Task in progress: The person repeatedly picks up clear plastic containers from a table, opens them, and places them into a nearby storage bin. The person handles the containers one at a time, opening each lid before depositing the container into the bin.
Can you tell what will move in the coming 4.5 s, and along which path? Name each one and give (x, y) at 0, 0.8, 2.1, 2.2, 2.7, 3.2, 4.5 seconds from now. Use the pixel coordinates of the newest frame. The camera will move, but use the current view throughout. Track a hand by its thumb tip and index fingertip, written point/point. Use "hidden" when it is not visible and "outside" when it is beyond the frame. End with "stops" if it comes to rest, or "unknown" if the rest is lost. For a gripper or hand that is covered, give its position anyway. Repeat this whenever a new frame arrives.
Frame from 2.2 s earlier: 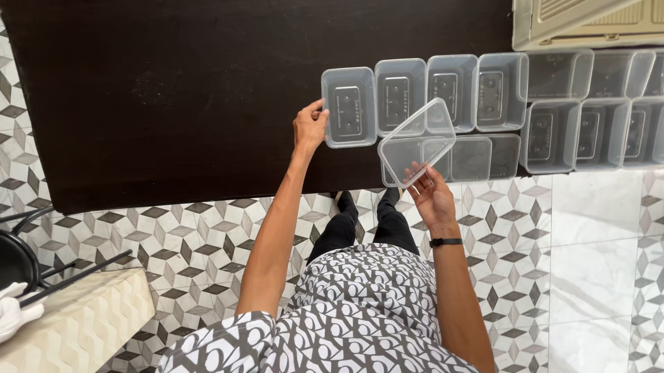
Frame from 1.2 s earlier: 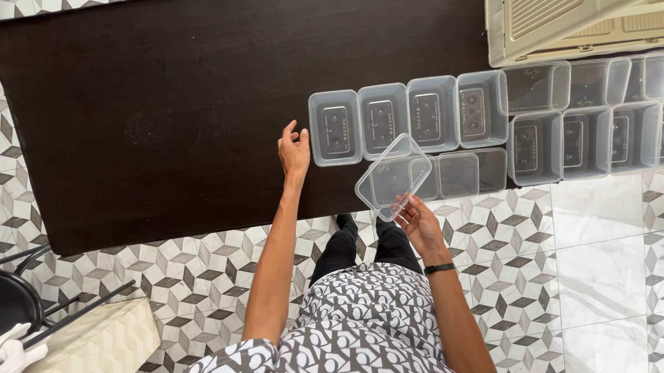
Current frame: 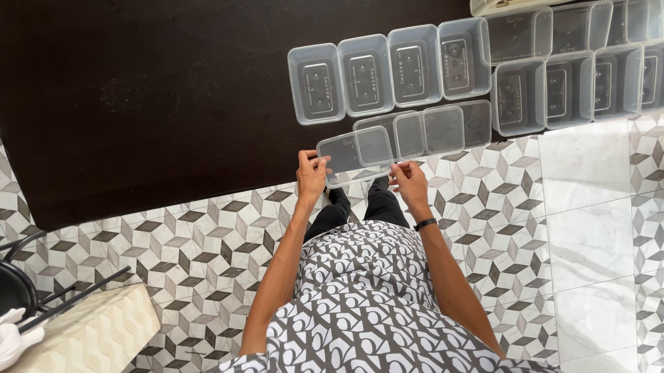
clear plastic lid: (355, 155) (360, 143) (352, 113) stops
left hand: (323, 159)/(316, 153) (327, 151)/(322, 139) (407, 96)/(408, 87) (441, 81)/(441, 71) (582, 32)/(582, 22) outside outside
right hand: (394, 165)/(394, 168) (398, 155)/(396, 158) (449, 89)/(439, 87) (471, 80)/(461, 78) (600, 37)/(583, 36) outside outside

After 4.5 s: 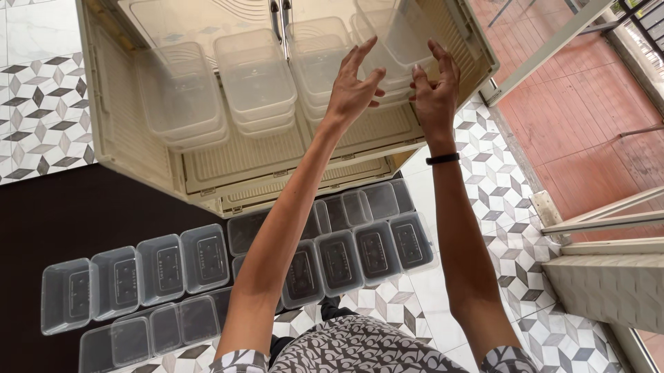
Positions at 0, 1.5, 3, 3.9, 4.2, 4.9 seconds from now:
clear plastic container: (398, 37) (372, 155) (232, 307) (227, 296) (217, 301) (195, 318)
clear plastic lid: (400, 28) (373, 150) (231, 304) (227, 294) (219, 299) (198, 313)
left hand: (383, 70)/(372, 35) (353, 194)/(340, 159) (226, 342)/(213, 318) (204, 325)/(211, 305) (191, 327)/(205, 308) (161, 351)/(203, 321)
right hand: (417, 68)/(431, 42) (405, 188)/(408, 179) (262, 317)/(267, 314) (255, 311)/(258, 310) (243, 321)/(247, 319) (230, 332)/(234, 326)

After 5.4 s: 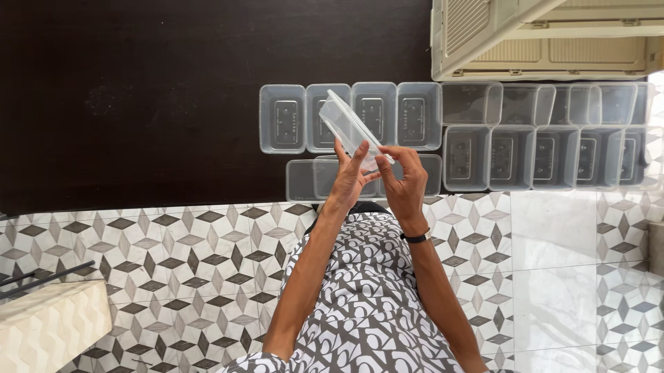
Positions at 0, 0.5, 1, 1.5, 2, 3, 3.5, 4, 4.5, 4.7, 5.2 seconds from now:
clear plastic container: (350, 133) (361, 131) (378, 134) (368, 134) (374, 136) (392, 137) (378, 133) (386, 143) (383, 144) stops
clear plastic lid: (359, 126) (370, 124) (390, 123) (376, 125) (384, 125) (411, 125) (384, 129) (389, 142) (387, 144) (386, 143) (389, 148)
left hand: (362, 149)/(337, 133) (384, 146)/(338, 134) (393, 156)/(347, 133) (375, 143)/(349, 133) (375, 143)/(369, 133) (385, 149)/(388, 144) (365, 139)/(352, 117) (358, 159)/(360, 132) (353, 160)/(359, 134) (353, 160)/(359, 134) (350, 163)/(357, 140)
right hand: (376, 157)/(381, 149) (402, 145)/(401, 140) (431, 133)/(421, 132) (409, 146)/(404, 138) (413, 149)/(407, 152) (444, 141)/(437, 146) (406, 153)/(406, 153) (415, 149)/(418, 147) (411, 150)/(410, 155) (413, 149)/(411, 153) (415, 149)/(407, 142)

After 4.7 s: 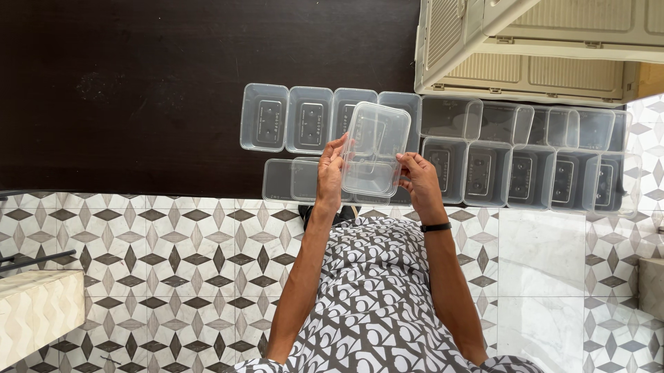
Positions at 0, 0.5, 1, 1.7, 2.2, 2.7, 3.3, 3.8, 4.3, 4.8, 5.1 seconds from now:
clear plastic container: (371, 149) (372, 153) (366, 163) (362, 171) (353, 182) (331, 192) (260, 171) (215, 171) (223, 174) (223, 170) (230, 167)
clear plastic lid: (376, 149) (378, 154) (375, 164) (374, 171) (360, 184) (340, 195) (335, 182) (296, 191) (291, 186) (284, 184) (278, 181)
left hand: (343, 164)/(350, 138) (340, 166)/(347, 144) (333, 172)/(344, 152) (328, 170)/(339, 155) (325, 181)/(336, 163) (306, 175)/(319, 173) (229, 167)/(239, 159) (186, 180)/(196, 171) (191, 181)/(203, 172) (191, 176)/(202, 167) (199, 171)/(210, 164)
right hand: (401, 156)/(399, 160) (403, 156)/(396, 149) (403, 148)/(399, 155) (398, 160)/(397, 143) (387, 158)/(390, 156) (372, 168)/(365, 167) (367, 172)/(362, 168) (328, 201)/(327, 199) (320, 196)/(321, 194) (316, 194)/(319, 190) (311, 188)/(313, 185)

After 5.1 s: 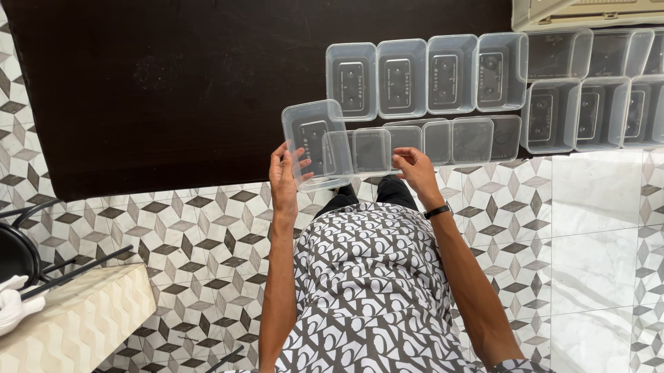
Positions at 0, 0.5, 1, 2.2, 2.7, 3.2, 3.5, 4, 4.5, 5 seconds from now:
clear plastic container: (317, 145) (372, 125) (432, 75) outside outside outside outside stops
clear plastic lid: (357, 152) (360, 132) stops
left hand: (286, 153)/(292, 142) (335, 127)/(339, 115) (387, 84)/(387, 73) outside (449, 1)/outside (446, 6)/outside (451, 6)/outside (476, 16)/outside (504, 53)/(505, 33) (563, 78)/(576, 60)
right hand: (396, 157)/(395, 152) (397, 136)/(394, 132) (450, 94)/(446, 91) (470, 53)/(475, 31) (474, 49)/(480, 27) (472, 52)/(477, 30) (472, 48)/(478, 26) (491, 34)/(498, 10) (521, 61)/(531, 38) (582, 84)/(596, 62)

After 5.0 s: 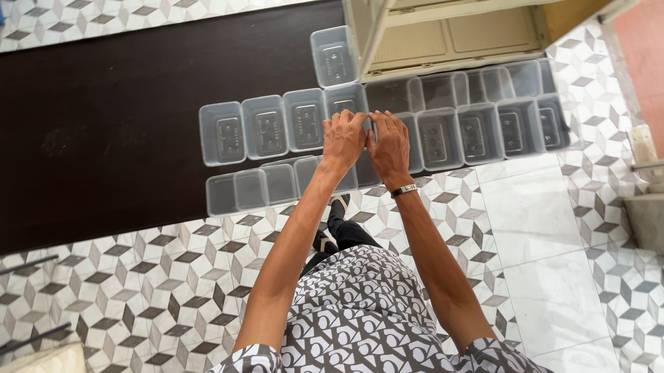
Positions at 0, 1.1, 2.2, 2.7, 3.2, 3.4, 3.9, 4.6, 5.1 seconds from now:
clear plastic container with lid: hidden outside outside outside (485, 80) (428, 108) (308, 139) (258, 132) (232, 129)
left hand: (362, 129)/(365, 116) outside outside outside (456, 104)/(438, 75) (405, 127)/(392, 103) (294, 156)/(289, 141) (246, 142)/(279, 138) (243, 143)/(253, 145)
right hand: (370, 131)/(371, 115) outside outside outside (488, 124)/(473, 128) (434, 146)/(422, 152) (347, 160)/(339, 170) (306, 146)/(313, 160) (251, 145)/(257, 137)

